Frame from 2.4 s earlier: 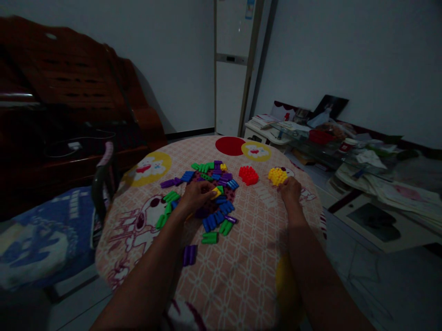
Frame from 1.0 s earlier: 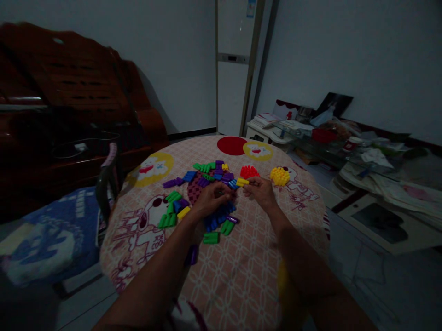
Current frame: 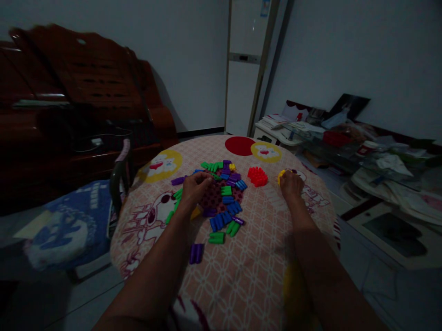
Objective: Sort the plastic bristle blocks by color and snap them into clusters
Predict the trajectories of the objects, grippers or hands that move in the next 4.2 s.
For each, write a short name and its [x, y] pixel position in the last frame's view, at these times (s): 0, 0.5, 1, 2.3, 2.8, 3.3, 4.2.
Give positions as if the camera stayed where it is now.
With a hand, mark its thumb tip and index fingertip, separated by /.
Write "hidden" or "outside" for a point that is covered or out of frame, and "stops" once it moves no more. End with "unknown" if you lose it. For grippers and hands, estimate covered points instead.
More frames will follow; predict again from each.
yellow bristle block: [233, 167] [233, 167] hidden [282, 177] hidden hidden hidden
yellow bristle block: [196, 211] [196, 211] [196, 211] [196, 211] [196, 211] [196, 211] [258, 178]
left hand: [213, 179]/[212, 180] [231, 165]/[233, 159] [236, 172]/[233, 167] [274, 171]/[273, 170] [243, 169]/[245, 167] [194, 213]/[198, 208] [256, 178]/[255, 175]
right hand: [283, 177]/[283, 178] [257, 189]/[259, 192] [258, 188]/[258, 192] [312, 181]/[308, 183] [309, 181]/[306, 184] [306, 182]/[303, 183] [260, 180]/[257, 177]

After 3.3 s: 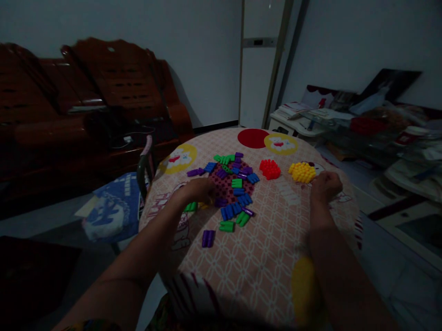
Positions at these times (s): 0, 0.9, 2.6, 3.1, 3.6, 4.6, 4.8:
yellow bristle block: [202, 205] [269, 170] [292, 168] hidden hidden hidden hidden
green bristle block: [237, 183] [237, 183] [237, 183] [237, 183] [237, 183] [237, 183] [227, 187]
left hand: [206, 202]/[210, 199] [266, 170]/[266, 167] [288, 170]/[284, 164] [288, 175]/[285, 167] [263, 154]/[268, 148] [216, 172]/[218, 168] [217, 172]/[219, 168]
right hand: [323, 175]/[320, 176] [270, 172]/[268, 169] [326, 170]/[319, 174] [326, 170]/[318, 173] [326, 171]/[319, 176] [231, 192]/[230, 186] [229, 193]/[229, 188]

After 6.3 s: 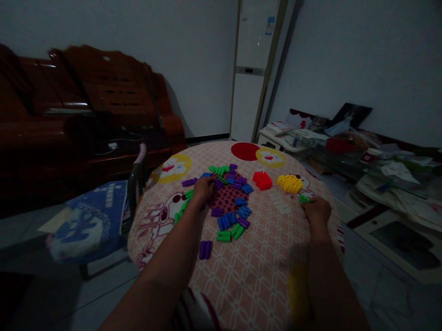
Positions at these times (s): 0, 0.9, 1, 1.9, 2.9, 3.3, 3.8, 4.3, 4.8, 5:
green bristle block: [304, 199] [304, 202] [304, 202] [303, 201] [301, 199] [297, 202] [297, 202] [297, 202] [295, 202] [300, 198]
green bristle block: [222, 170] [222, 170] [222, 170] [222, 170] [231, 178] [261, 189] [304, 191] [307, 197] stops
green bristle block: [189, 194] [189, 194] [189, 194] [211, 193] [219, 186] [222, 182] stops
left hand: [212, 184]/[215, 180] [210, 184]/[210, 177] [193, 186]/[190, 182] [205, 195]/[210, 190] [227, 182]/[231, 181] [255, 191]/[257, 191] [257, 187]/[258, 187] [249, 181]/[250, 181] [244, 175]/[244, 176] [244, 175]/[244, 176]
right hand: [302, 202]/[306, 203] [311, 195]/[311, 198] [311, 196]/[312, 198] [312, 198]/[311, 198] [312, 195]/[309, 195] [273, 191]/[268, 183] [305, 190]/[306, 192] [309, 201]/[310, 199] [294, 205]/[297, 201] [300, 202]/[300, 205]

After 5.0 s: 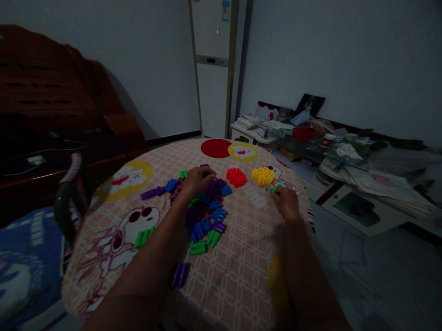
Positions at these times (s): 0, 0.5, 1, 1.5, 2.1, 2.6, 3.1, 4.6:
green bristle block: [190, 188] [190, 188] [190, 188] [190, 187] [233, 192] [243, 192] [274, 190] hidden
left hand: [214, 176]/[215, 177] [207, 173]/[208, 173] [184, 179]/[186, 170] [188, 192]/[190, 187] [233, 187]/[233, 188] [239, 191]/[239, 190] [232, 183]/[232, 182] [239, 204]/[253, 188]
right hand: [274, 194]/[275, 196] [280, 191]/[280, 193] [278, 186]/[276, 190] [272, 187]/[272, 193] [232, 200]/[233, 196] [247, 193]/[245, 194] [280, 190]/[277, 193] [248, 195]/[249, 198]

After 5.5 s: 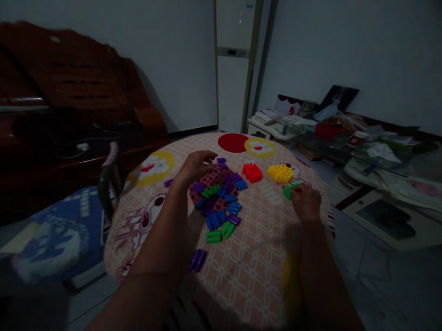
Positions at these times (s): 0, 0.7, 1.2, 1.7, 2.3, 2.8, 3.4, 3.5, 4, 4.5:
green bristle block: [214, 189] [219, 173] [258, 193] [306, 197] [302, 193] hidden hidden hidden hidden hidden
green bristle block: [165, 221] [165, 221] [165, 221] [165, 221] [165, 221] [165, 221] [165, 221] [165, 221] [220, 197] [248, 201]
left hand: [216, 169]/[217, 158] [217, 181]/[221, 177] [253, 197]/[264, 184] [251, 186]/[254, 178] [242, 177]/[245, 170] [220, 162]/[222, 156] [165, 189]/[168, 193] [166, 201]/[164, 205] [216, 200]/[221, 192] [246, 205]/[246, 201]
right hand: [292, 189]/[292, 194] [265, 189]/[266, 196] [259, 193]/[259, 192] [311, 197]/[309, 194] [306, 195]/[304, 191] [319, 193]/[316, 189] [247, 209]/[243, 209] [248, 208]/[243, 208] [247, 203]/[244, 197] [250, 204]/[245, 200]

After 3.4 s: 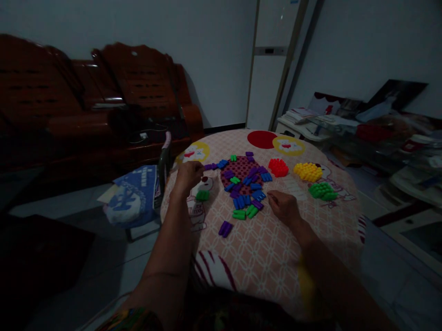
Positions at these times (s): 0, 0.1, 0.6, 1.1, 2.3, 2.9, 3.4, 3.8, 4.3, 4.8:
green bristle block: [202, 196] [202, 196] [248, 182] [272, 189] [333, 197] hidden hidden hidden hidden hidden
green bristle block: [251, 211] [251, 211] [251, 211] [251, 211] [251, 211] [251, 211] [255, 209] [259, 201] [264, 190] [317, 187]
left hand: [205, 169]/[205, 173] [204, 179]/[202, 182] [244, 183]/[249, 178] [270, 193]/[271, 189] [262, 186]/[263, 184] [240, 195]/[240, 196] [252, 211]/[257, 208] [260, 206]/[262, 207] [266, 186]/[262, 185] [252, 208]/[253, 207]
right hand: [270, 197]/[266, 197] [271, 197]/[266, 197] [271, 191]/[268, 186] [274, 193]/[269, 189] [341, 200]/[338, 192] [344, 197]/[341, 188] [291, 191]/[285, 185] [284, 192]/[277, 186] [266, 197]/[264, 191] [321, 186]/[319, 188]

